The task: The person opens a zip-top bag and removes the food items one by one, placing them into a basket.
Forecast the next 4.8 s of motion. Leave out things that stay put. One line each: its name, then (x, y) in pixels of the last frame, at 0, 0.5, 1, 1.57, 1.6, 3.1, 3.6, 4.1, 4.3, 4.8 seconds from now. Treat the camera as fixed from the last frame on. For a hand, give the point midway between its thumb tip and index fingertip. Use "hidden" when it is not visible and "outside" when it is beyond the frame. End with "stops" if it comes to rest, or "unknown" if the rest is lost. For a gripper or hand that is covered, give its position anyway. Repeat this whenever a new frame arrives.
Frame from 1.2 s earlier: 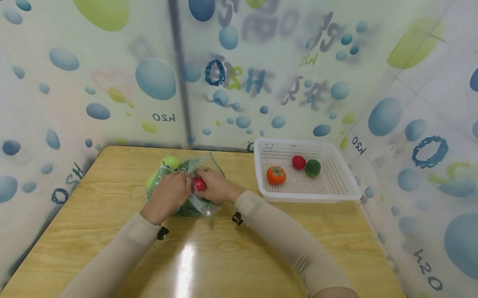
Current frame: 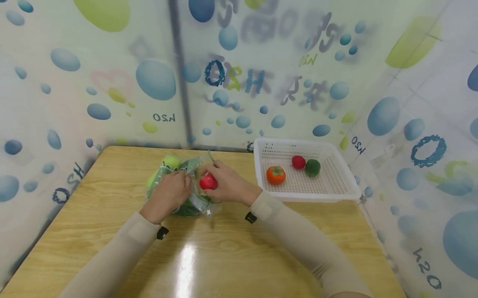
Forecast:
red apple: (208, 181) (223, 176) (261, 166) (305, 167) (307, 168) (322, 186) stops
right hand: (199, 183) (213, 177) (252, 167) (298, 171) (300, 172) (301, 174) (259, 171) (211, 184) (202, 187) (197, 196)

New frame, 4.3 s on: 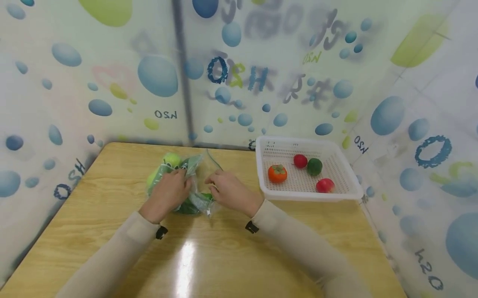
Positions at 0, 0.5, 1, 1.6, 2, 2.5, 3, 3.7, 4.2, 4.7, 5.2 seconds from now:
green cucumber: (205, 197) (205, 197) (204, 197) (203, 193) (206, 190) (213, 183) (231, 170) (276, 151) (277, 154) (276, 160) (276, 160)
right hand: (204, 185) (198, 194) (203, 200) (203, 191) (208, 185) (217, 178) (238, 167) (283, 151) (284, 153) (281, 156) (279, 155)

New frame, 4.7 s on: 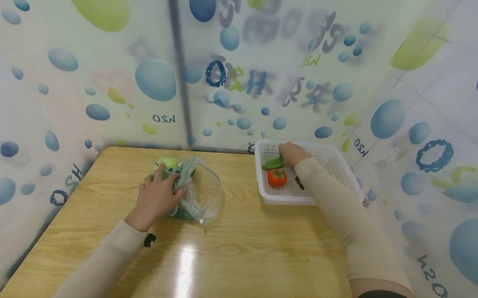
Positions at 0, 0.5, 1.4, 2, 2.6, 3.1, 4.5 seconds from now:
right hand: (280, 160) (278, 158) (235, 163) (198, 190) (186, 187) stops

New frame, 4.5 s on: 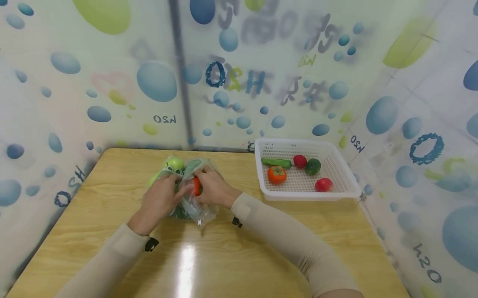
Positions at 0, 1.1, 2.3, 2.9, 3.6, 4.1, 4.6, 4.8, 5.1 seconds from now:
orange persimmon: (196, 186) (209, 183) (278, 162) (303, 167) (304, 177) stops
left hand: (184, 184) (180, 183) (176, 183) (175, 184) (173, 186) (173, 186) (172, 188) (173, 188) (176, 189)
right hand: (190, 185) (201, 186) (271, 164) (296, 171) (300, 179) (295, 171) (266, 165) (250, 170) (216, 182)

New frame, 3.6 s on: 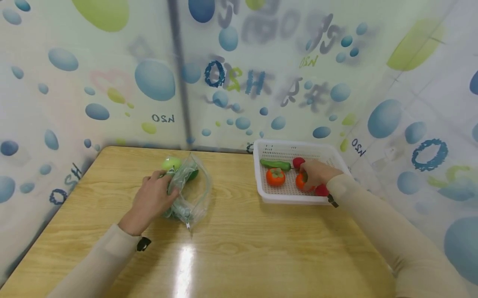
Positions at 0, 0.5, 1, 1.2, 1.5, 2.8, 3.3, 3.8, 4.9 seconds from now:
dark green avocado: (192, 175) (192, 175) (192, 175) (192, 175) (192, 175) (197, 179) (199, 183) (202, 185) (215, 183)
left hand: (170, 186) (170, 186) (168, 189) (169, 189) (172, 190) (174, 181) stops
right hand: (299, 182) (294, 174) (264, 167) (248, 172) (212, 184) (191, 179) (193, 183) (194, 187) (204, 183)

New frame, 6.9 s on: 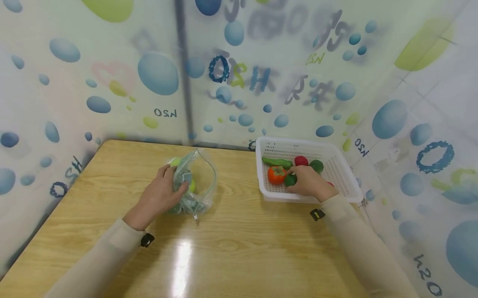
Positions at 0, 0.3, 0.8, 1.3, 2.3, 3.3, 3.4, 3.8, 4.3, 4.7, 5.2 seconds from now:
right hand: (283, 183) (283, 185) (284, 186) (283, 180) (214, 182) (195, 174) (195, 174) (192, 175) (192, 184) (185, 186) (188, 184)

